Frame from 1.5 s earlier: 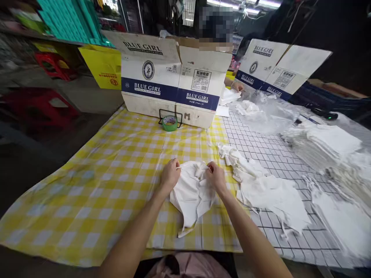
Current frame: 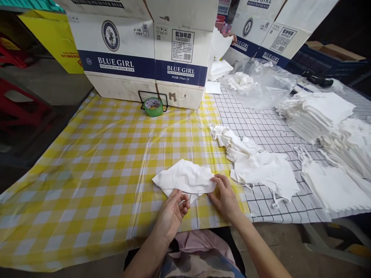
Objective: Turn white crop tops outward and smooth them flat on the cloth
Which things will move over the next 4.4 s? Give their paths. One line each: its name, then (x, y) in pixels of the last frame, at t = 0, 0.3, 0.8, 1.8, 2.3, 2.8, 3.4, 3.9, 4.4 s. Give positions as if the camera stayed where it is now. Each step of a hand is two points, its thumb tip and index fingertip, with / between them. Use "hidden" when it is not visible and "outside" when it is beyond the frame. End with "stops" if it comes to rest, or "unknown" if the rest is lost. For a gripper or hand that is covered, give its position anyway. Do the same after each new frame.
left hand: (183, 191)/(182, 194) (180, 186)/(181, 190) (149, 179)/(158, 168) (149, 177)/(154, 170) (148, 169)/(156, 163) (148, 167)/(157, 163) (154, 155)/(162, 155) (177, 159)/(178, 158) (174, 186)/(179, 180)
right hand: (212, 192)/(211, 180) (215, 192)/(209, 187) (201, 205)/(196, 197) (208, 192)/(204, 191) (213, 185)/(209, 183) (213, 184)/(209, 183) (205, 190)/(205, 183) (213, 181)/(210, 181) (211, 186)/(209, 178)

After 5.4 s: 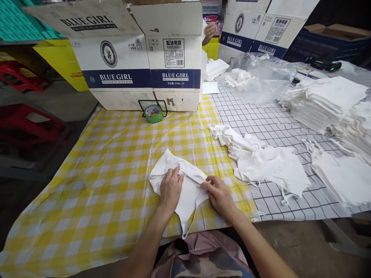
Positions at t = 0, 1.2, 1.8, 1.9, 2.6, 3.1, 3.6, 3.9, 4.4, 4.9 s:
left hand: (183, 175)/(180, 167) (156, 166)/(159, 171) (171, 176)/(172, 173) (177, 178)/(178, 174) (182, 171)/(182, 169) (182, 169)/(180, 172) (181, 167)/(180, 168) (174, 165)/(175, 164) (163, 162)/(163, 153) (151, 160)/(151, 151)
right hand: (211, 189)/(201, 186) (206, 188)/(202, 184) (204, 189)/(203, 180) (204, 189)/(203, 179) (208, 187)/(205, 183) (210, 187)/(203, 183) (213, 182)/(209, 180) stops

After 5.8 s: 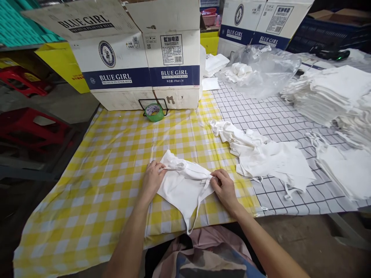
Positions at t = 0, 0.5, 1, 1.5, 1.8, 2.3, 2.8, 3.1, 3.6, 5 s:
white crop top with thin straps: (184, 182) (181, 182) (179, 183) (182, 183) (182, 190) (181, 190) (182, 190) (187, 191) (190, 184) (188, 180)
left hand: (167, 169)/(167, 169) (154, 166)/(154, 162) (156, 167)/(159, 157) (167, 162)/(170, 163) (156, 180)/(158, 181) (167, 185)/(172, 181) (181, 184)/(181, 187) (176, 176)/(173, 177) (169, 158)/(169, 157) (166, 155)/(169, 152)
right hand: (214, 178)/(210, 177) (213, 180)/(209, 178) (213, 185)/(211, 180) (217, 184)/(216, 186) (217, 185)/(215, 187) (200, 186)/(197, 184) (191, 188)/(184, 179) (205, 180)/(204, 182) (224, 164)/(225, 166) (223, 163)/(222, 165)

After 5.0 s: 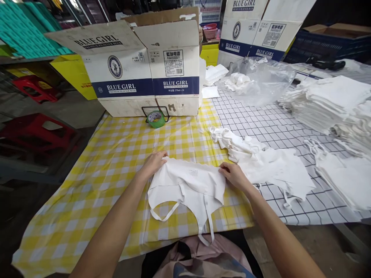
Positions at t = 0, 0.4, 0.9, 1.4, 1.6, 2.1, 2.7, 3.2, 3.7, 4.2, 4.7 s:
white crop top with thin straps: (187, 185) (191, 145) (189, 176) (189, 176) (188, 176) (190, 176) (201, 185) (193, 189) (196, 191) (200, 191) (199, 195)
left hand: (166, 160)/(169, 157) (149, 137)/(155, 132) (160, 208)/(166, 200) (155, 197)/(155, 188) (154, 197)/(155, 192) (172, 178)/(175, 173) (205, 162)/(204, 172) (199, 164)/(202, 166) (197, 167)/(201, 170) (197, 168)/(199, 173) (198, 170)/(197, 178)
right hand: (222, 169)/(221, 172) (237, 146)/(231, 143) (231, 199)/(226, 199) (227, 186)/(221, 181) (227, 184)/(221, 182) (217, 168)/(218, 169) (224, 164)/(219, 162) (211, 192)/(209, 166) (218, 169)/(214, 158) (218, 165)/(210, 162) (208, 173)/(203, 170)

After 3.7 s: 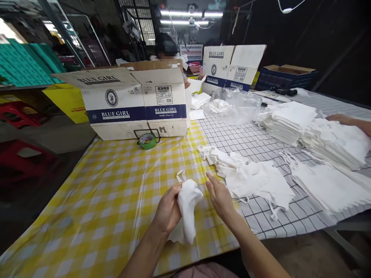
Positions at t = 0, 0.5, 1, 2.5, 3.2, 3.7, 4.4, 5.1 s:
white crop top with thin straps: (187, 207) (191, 207) (190, 211) stops
left hand: (186, 183)/(189, 185) (186, 184)/(188, 189) (187, 186)/(187, 193) (190, 192)/(192, 199) stops
right hand: (206, 183)/(202, 173) (204, 179)/(198, 177) (196, 187)/(192, 186) (203, 185)/(200, 185) (198, 197)/(195, 198) (196, 195)/(194, 197) stops

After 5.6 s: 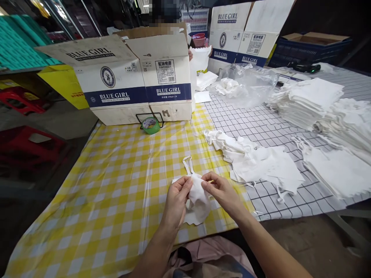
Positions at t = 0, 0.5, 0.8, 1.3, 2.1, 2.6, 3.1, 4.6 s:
white crop top with thin straps: (196, 198) (196, 200) (194, 198) (201, 195) (207, 201) (207, 203) (199, 202) (200, 202)
left hand: (193, 180)/(196, 184) (190, 184)/(191, 188) (185, 186)/(185, 184) (189, 187)/(192, 183) (189, 182)/(194, 185) (189, 186)/(196, 184) (190, 188)/(189, 187) (197, 191)/(199, 184)
right hand: (205, 181)/(203, 183) (203, 189)/(197, 175) (216, 179)/(213, 178) (217, 181)/(211, 183) (228, 177)/(225, 176) (224, 177)/(221, 176) (219, 188)/(218, 170) (212, 188)/(208, 189)

